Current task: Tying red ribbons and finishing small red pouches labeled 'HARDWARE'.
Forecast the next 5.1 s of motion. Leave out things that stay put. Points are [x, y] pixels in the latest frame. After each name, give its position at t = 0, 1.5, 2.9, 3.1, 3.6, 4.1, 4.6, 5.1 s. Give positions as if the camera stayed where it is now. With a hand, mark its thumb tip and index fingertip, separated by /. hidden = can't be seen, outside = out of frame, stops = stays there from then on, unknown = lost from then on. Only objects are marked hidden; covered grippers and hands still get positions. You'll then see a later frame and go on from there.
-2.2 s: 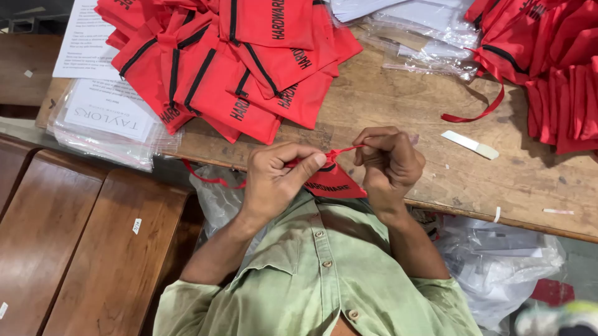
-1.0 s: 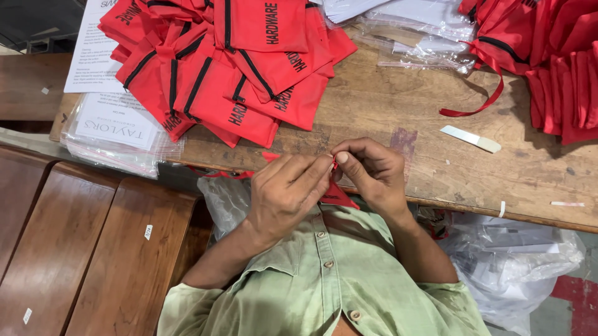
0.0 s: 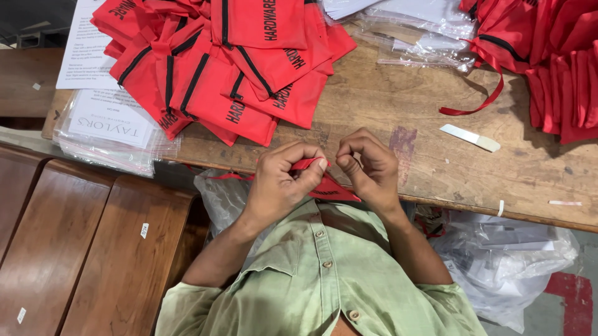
red HARDWARE zip pouch: [331, 189] [359, 157] [403, 72] [403, 72] [403, 72] [403, 72] [403, 72] [410, 55]
small blade with taped handle: [470, 138] [470, 138] [358, 175] [355, 180] [362, 185] [376, 176] [416, 161] [416, 161]
long red ribbon: [234, 176] [246, 166] [275, 200] [274, 196] [351, 183] [366, 175] [266, 185] [263, 189]
left hand: [323, 162]/[320, 160] [340, 172]/[335, 162] [339, 192]/[342, 189] [342, 188]/[338, 177] [364, 197]/[375, 174] [359, 176]/[361, 173] [302, 139]/[311, 126] [316, 150]/[310, 127]
right hand: [337, 159]/[340, 154] [380, 169]/[377, 151] [374, 195]/[368, 175] [366, 196]/[367, 181] [373, 196]/[374, 190] [385, 191]/[385, 184] [428, 150]/[437, 133] [433, 54]/[434, 48]

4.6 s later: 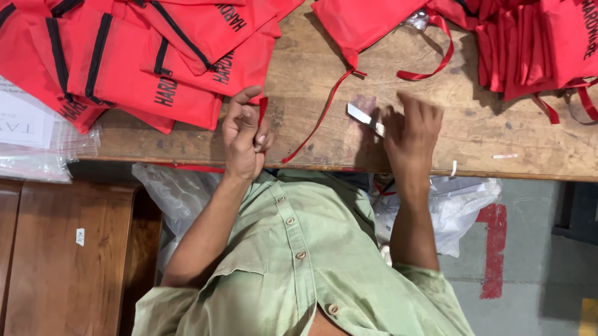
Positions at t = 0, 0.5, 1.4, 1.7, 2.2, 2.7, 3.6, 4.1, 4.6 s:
red HARDWARE zip pouch: [363, 19] [374, 2] [301, 94] [305, 73] [349, 71] outside outside stops
left hand: [247, 110]/[257, 91] [265, 123]/[256, 92] [287, 125]/[290, 123] [281, 123]/[274, 136] [292, 121]/[292, 119] [301, 126]/[304, 121] [304, 128]/[311, 127] [297, 141]/[305, 136] [296, 139]/[303, 137]
right hand: [387, 112]/[397, 93] outside [300, 135]/[299, 127] [311, 130]/[312, 139] [352, 114]/[356, 104] [552, 49]/[552, 52] [470, 39]/[457, 65] unknown

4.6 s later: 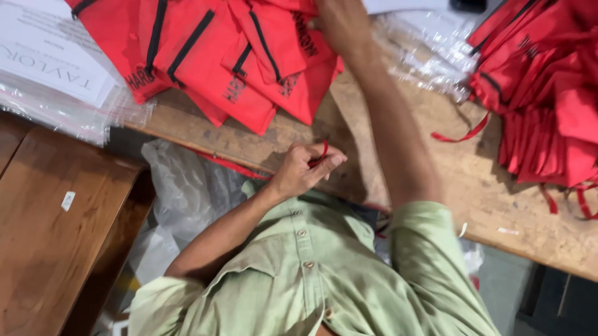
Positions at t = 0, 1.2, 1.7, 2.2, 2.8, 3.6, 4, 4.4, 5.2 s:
red HARDWARE zip pouch: hidden [391, 112] [390, 114] [398, 113] [398, 126] [385, 127] [385, 127] [383, 127] [377, 129]
small blade with taped handle: [417, 170] [417, 170] [417, 170] [417, 170] [413, 161] [463, 161] stops
long red ribbon: [238, 168] [245, 171] [243, 171] [249, 173] [256, 173] [243, 192] [263, 170] [271, 176] [386, 181]
left hand: [337, 160]/[339, 161] [346, 155]/[345, 148] [342, 150]/[343, 145] [348, 151]/[344, 135] [333, 140]/[331, 128] [329, 194]/[331, 148] [337, 163]/[334, 133] [343, 168]/[357, 155] [354, 171]/[361, 167]

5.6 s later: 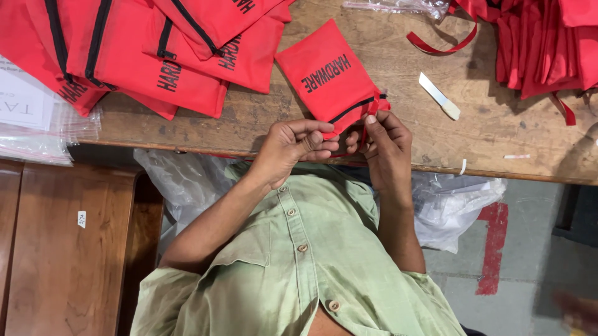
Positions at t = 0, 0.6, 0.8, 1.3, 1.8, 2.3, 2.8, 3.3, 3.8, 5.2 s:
long red ribbon: [364, 135] [331, 158] [312, 172] [311, 185] [314, 183] [316, 185] [314, 181] [315, 176] [315, 173] [212, 174]
left hand: [320, 133]/[331, 127] [320, 131]/[330, 128] [321, 134]/[329, 128] [322, 136]/[332, 132] [321, 139]/[332, 133] [326, 140]/[331, 128] [317, 129]/[324, 125] [306, 138]/[321, 121] [306, 141]/[309, 130] [296, 150]/[298, 145]
right hand: [373, 116]/[364, 118] [373, 120]/[363, 124] [370, 140]/[361, 148] [352, 156]/[344, 165] [342, 151]/[337, 162] [338, 146]/[337, 149] [334, 146]/[348, 139] [324, 147]/[332, 127] [323, 148]/[329, 126] [317, 132]/[314, 124]

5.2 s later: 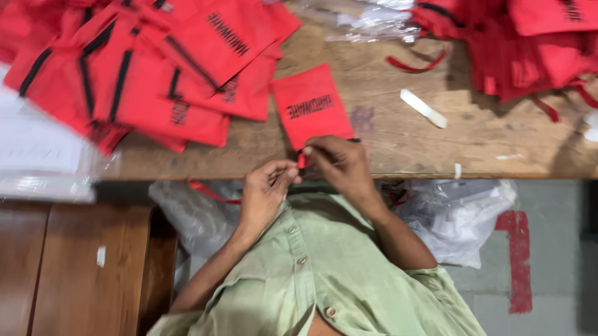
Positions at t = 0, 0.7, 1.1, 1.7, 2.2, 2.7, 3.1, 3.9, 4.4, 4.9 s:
red HARDWARE zip pouch: [312, 108] [285, 145] [266, 203] [289, 200] [269, 206] [277, 203] [257, 191] [274, 193] [276, 191] [250, 197]
long red ribbon: [220, 195] [189, 197] [167, 215] [163, 215] [159, 201] [158, 198] [158, 195] [157, 199] stops
left hand: [294, 169]/[296, 165] [284, 174]/[291, 164] [264, 184]/[264, 168] [265, 186]/[255, 172] [250, 169]/[238, 148] [251, 169]/[249, 147] [252, 144]/[238, 136] [242, 148]/[255, 150] [243, 157]/[245, 151] [246, 161]/[260, 148]
right hand: [311, 151]/[308, 144] [311, 173]/[302, 169] [292, 165]/[289, 166] [278, 147]/[275, 151] [266, 142]/[272, 144] [261, 137]/[260, 151] [263, 156]/[256, 142] [268, 150]/[263, 143] [290, 138]/[292, 134] [275, 163]/[278, 158]

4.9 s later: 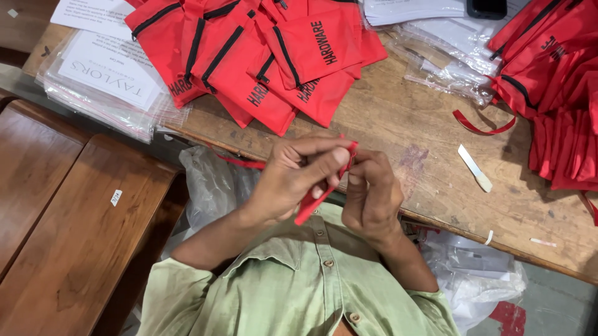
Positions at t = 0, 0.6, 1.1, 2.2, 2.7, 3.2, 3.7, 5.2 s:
red HARDWARE zip pouch: [324, 187] [333, 191] [323, 188] [331, 190] [331, 193] [325, 197] [324, 199] [337, 200]
left hand: [336, 154]/[349, 148] [346, 160]/[347, 145] [339, 154]/[343, 144] [335, 166]/[335, 152] [337, 164]/[337, 152] [337, 163]/[335, 151] [335, 166]/[341, 155] [349, 163]/[349, 150]
right hand: [356, 165]/[359, 161] [359, 148]/[362, 144] [346, 159]/[365, 127] [347, 166]/[346, 148] [348, 159]/[350, 145] [348, 159]/[362, 148] [347, 167]/[360, 149] [358, 157]/[361, 150]

